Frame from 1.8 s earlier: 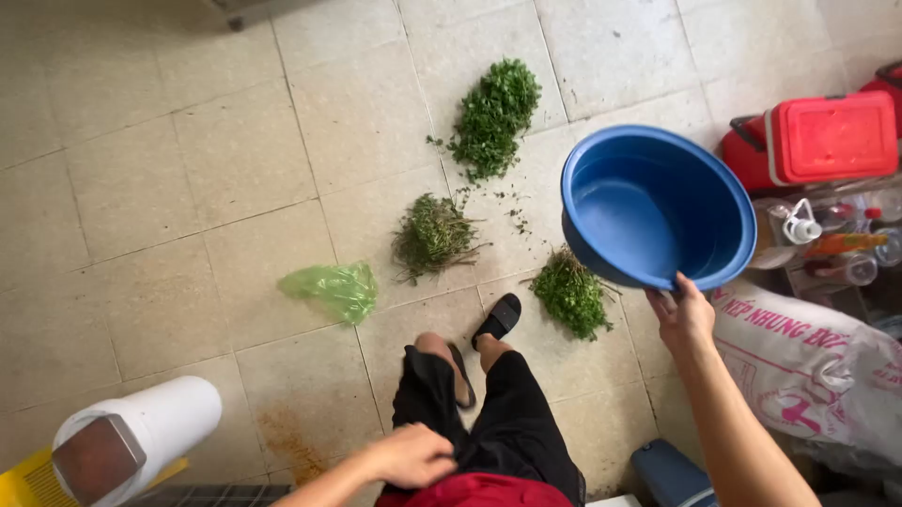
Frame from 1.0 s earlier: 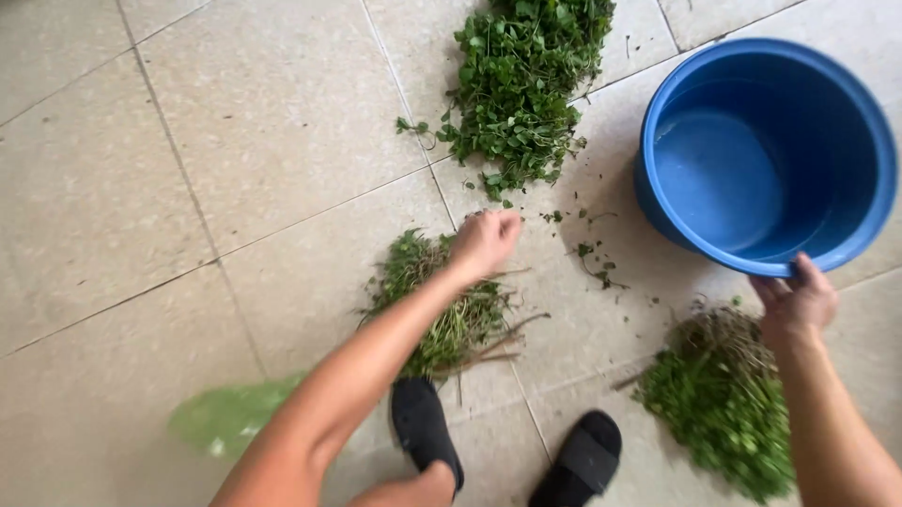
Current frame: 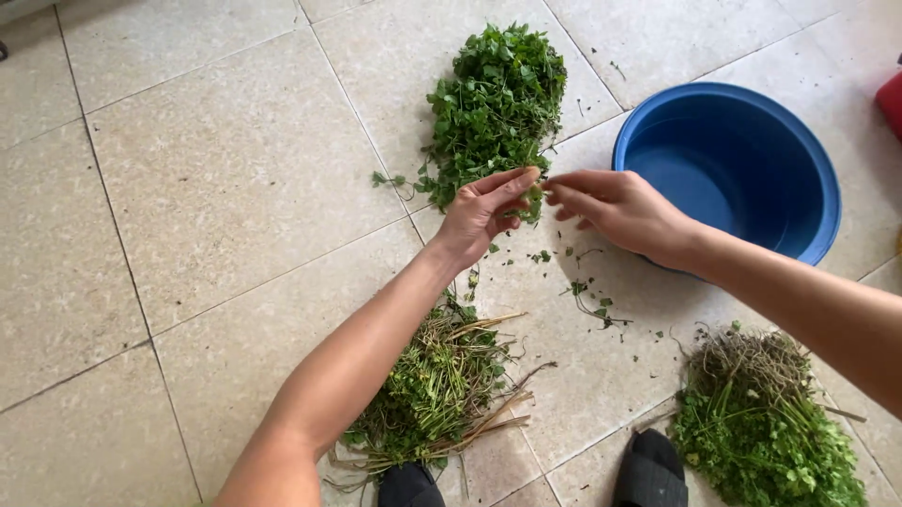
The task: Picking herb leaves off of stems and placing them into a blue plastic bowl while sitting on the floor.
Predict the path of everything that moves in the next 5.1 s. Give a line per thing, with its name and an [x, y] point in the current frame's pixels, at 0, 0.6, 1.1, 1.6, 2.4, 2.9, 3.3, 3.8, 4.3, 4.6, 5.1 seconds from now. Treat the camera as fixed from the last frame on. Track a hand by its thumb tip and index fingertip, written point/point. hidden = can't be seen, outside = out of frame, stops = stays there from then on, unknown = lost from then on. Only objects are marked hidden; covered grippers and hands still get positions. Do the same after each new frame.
small herb sprig: [530, 201] [554, 178] [520, 258] [520, 287] hidden hidden hidden hidden hidden hidden hidden
small herb sprig: hidden hidden hidden hidden hidden [554, 173] [599, 181] [600, 198] [543, 255] hidden hidden
handful of picked herb leaves: hidden hidden hidden hidden hidden hidden hidden hidden [612, 216] [623, 233] [599, 226]
left hand: [520, 180]/[528, 178] [548, 171]/[551, 173] [508, 249]/[510, 243] [505, 309]/[500, 309] [511, 160]/[513, 171] [554, 166]/[553, 175] [596, 164]/[596, 171] [606, 206]/[599, 201] [517, 262]/[531, 256] [515, 250]/[524, 239] [569, 221]/[565, 220]
right hand: [563, 198]/[550, 187] [575, 182]/[556, 200] [532, 244]/[518, 262] [547, 256]/[546, 270] [627, 196]/[607, 206] [617, 179]/[593, 189] [613, 170]/[590, 191] [593, 185]/[583, 199] [599, 196]/[600, 201] [602, 212]/[581, 222] [582, 224]/[575, 230]

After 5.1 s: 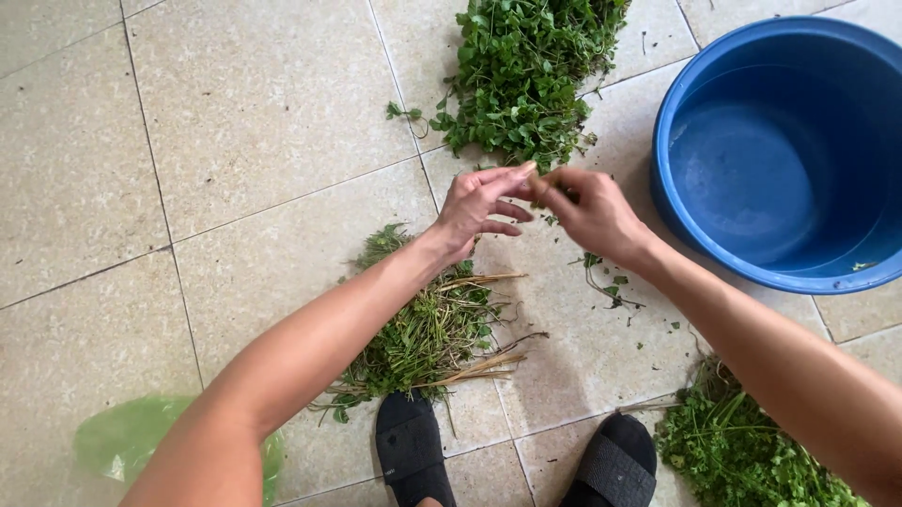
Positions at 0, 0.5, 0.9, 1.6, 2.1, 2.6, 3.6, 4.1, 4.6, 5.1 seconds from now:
leafy herb sprig: hidden hidden hidden [564, 110] [541, 120] [548, 137] [542, 131] [559, 144] [532, 158] hidden
handful of picked herb leaves: [558, 193] [549, 207] [590, 223] [604, 204] [606, 189] [589, 150] [579, 152] hidden hidden hidden
left hand: [526, 177]/[532, 177] [522, 248]/[500, 255] [527, 188]/[517, 199] [554, 100]/[544, 101] [527, 118]/[518, 84] [544, 122]/[536, 95] [553, 114]/[538, 93] [552, 104]/[549, 82] [518, 142]/[524, 132] [439, 256]/[437, 240]
right hand: [537, 184]/[536, 190] [547, 199]/[546, 212] [578, 191]/[573, 214] [588, 189]/[572, 209] [595, 148]/[564, 169] [564, 140]/[555, 130] [548, 148]/[548, 150] [566, 136]/[556, 151] [547, 165]/[541, 179] [554, 186]/[544, 200]

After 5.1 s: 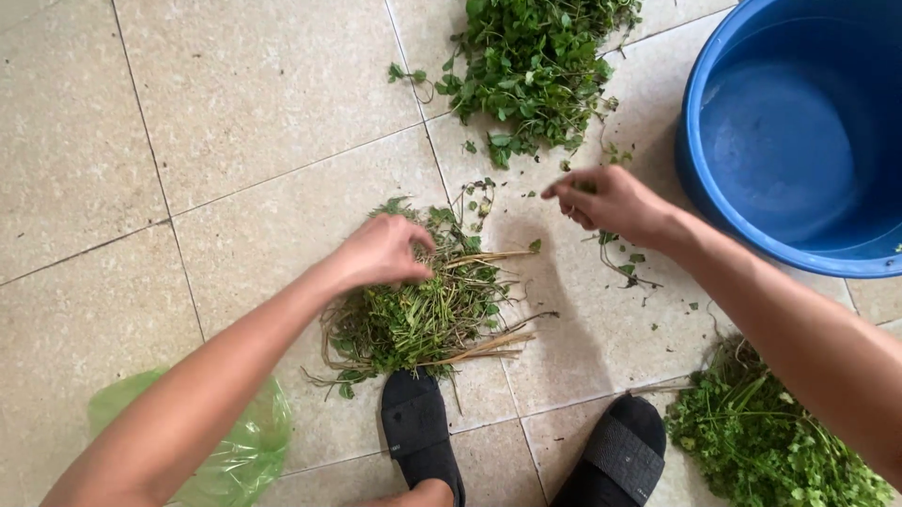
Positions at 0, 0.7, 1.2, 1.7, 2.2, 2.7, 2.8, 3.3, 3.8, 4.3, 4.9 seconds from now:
leafy herb sprig: hidden hidden [560, 154] [570, 169] [547, 148] [544, 121] [548, 123] [543, 115] [523, 133] hidden hidden
handful of picked herb leaves: hidden hidden [631, 160] [625, 152] [600, 168] [598, 160] [598, 158] [596, 149] [570, 167] [642, 155] [638, 168]
left hand: [442, 260]/[440, 243] [516, 149]/[520, 156] [548, 147]/[553, 142] [567, 156]/[570, 155] [548, 116]/[546, 118] [525, 88]/[525, 93] [532, 96]/[531, 104] [539, 110]/[539, 111] [514, 125]/[517, 125] [453, 286]/[441, 288] [507, 143]/[517, 158]
right hand: [559, 185]/[550, 199] [562, 222]/[554, 224] [599, 147]/[581, 136] [581, 150]/[582, 146] [562, 168]/[546, 166] [571, 146]/[557, 162] [569, 149]/[559, 162] [573, 122]/[569, 124] [552, 148]/[549, 157] [638, 105]/[623, 131] [621, 143]/[607, 166]

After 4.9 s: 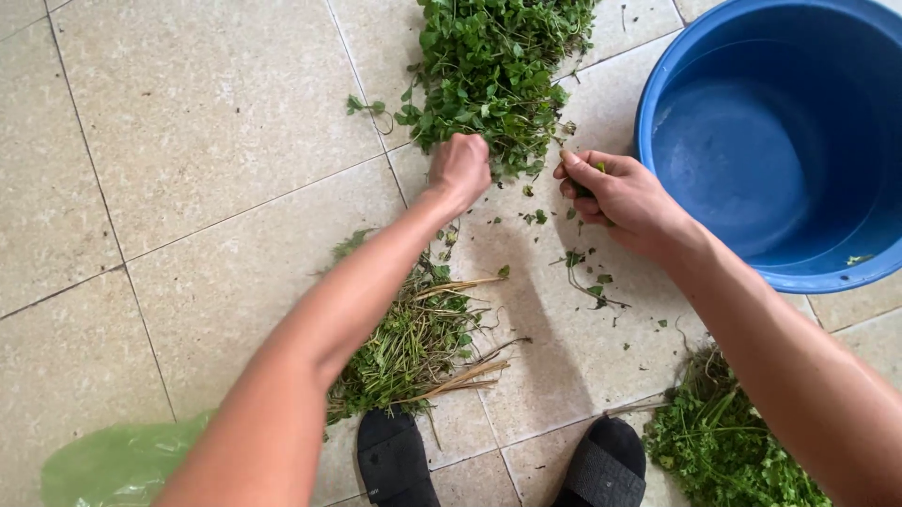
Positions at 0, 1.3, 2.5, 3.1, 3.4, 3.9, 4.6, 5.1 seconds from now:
leafy herb sprig: hidden [517, 182] [523, 177] [523, 179] [518, 178] [473, 120] [426, 92] [408, 76]
handful of picked herb leaves: [588, 177] [568, 162] [564, 179] [559, 184] [556, 170] [554, 155] [520, 159] [513, 170]
left hand: [464, 156]/[476, 170] [503, 161]/[505, 164] [512, 157]/[515, 157] [510, 163]/[520, 163] [503, 158]/[511, 155] [450, 112]/[452, 112] [394, 81]/[401, 80] [366, 62]/[372, 57]
right hand: [568, 154]/[558, 177] [522, 159]/[515, 153] [533, 183]/[523, 178] [532, 186]/[520, 182] [532, 172]/[525, 180] [504, 154]/[501, 140] [462, 150]/[458, 158] [462, 174]/[459, 182]

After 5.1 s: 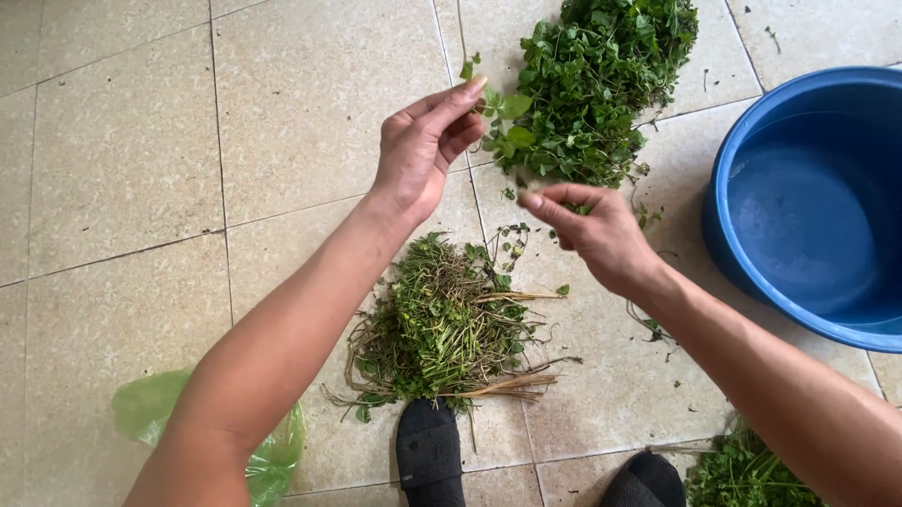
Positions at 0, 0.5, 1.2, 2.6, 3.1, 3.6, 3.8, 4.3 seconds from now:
leafy herb sprig: [502, 115] [540, 165] [524, 180] hidden hidden hidden hidden hidden
leafy herb sprig: hidden hidden hidden hidden [579, 152] [588, 180] [596, 197] [578, 228]
handful of picked herb leaves: [575, 211] [627, 179] [651, 173] [679, 214] [672, 221] [652, 207] [651, 200] [649, 209]
left hand: [471, 98]/[475, 96] [537, 156]/[539, 154] [537, 154]/[530, 163] [558, 198]/[566, 198] [558, 143]/[557, 140] [584, 184]/[584, 187] [597, 212]/[602, 213] [590, 218]/[590, 222]
right hand: [529, 206]/[522, 214] [577, 160]/[572, 147] [603, 172]/[595, 188] [683, 170]/[662, 183] [673, 186]/[655, 199] [621, 186]/[607, 183] [621, 176]/[599, 175] [604, 207]/[596, 216]

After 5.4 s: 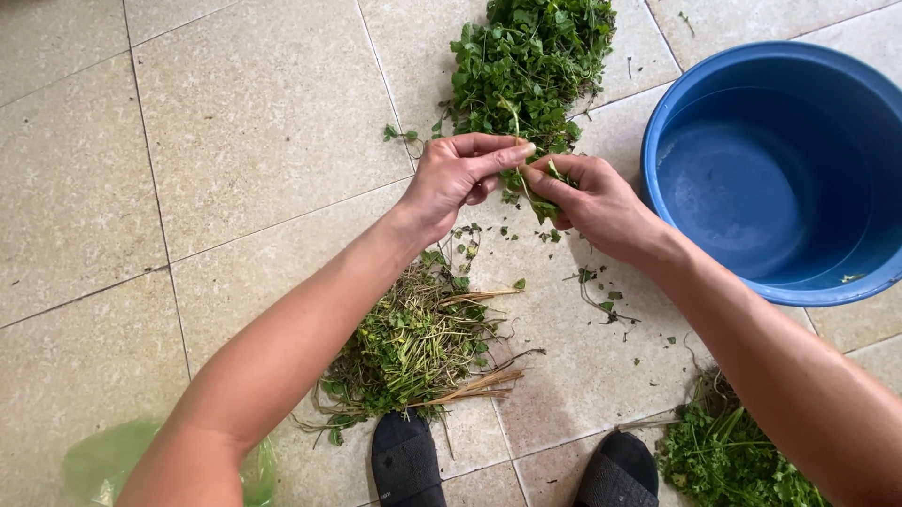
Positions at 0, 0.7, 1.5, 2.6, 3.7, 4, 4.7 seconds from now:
leafy herb sprig: hidden hidden hidden [507, 142] [539, 156] [546, 162] [591, 122]
handful of picked herb leaves: [552, 193] [550, 190] [624, 180] [611, 201] [606, 166] [609, 140] [676, 100]
left hand: [519, 151]/[520, 152] [514, 151]/[509, 159] [474, 214]/[475, 219] [505, 90]/[501, 95] [523, 142]/[524, 136] [534, 165]/[539, 160] [521, 192]/[526, 172]
right hand: [527, 174]/[521, 196] [526, 169]/[513, 190] [632, 134]/[618, 152] [596, 161]/[580, 174] [599, 133]/[577, 160] [573, 129]/[561, 145] [644, 75]/[617, 94]

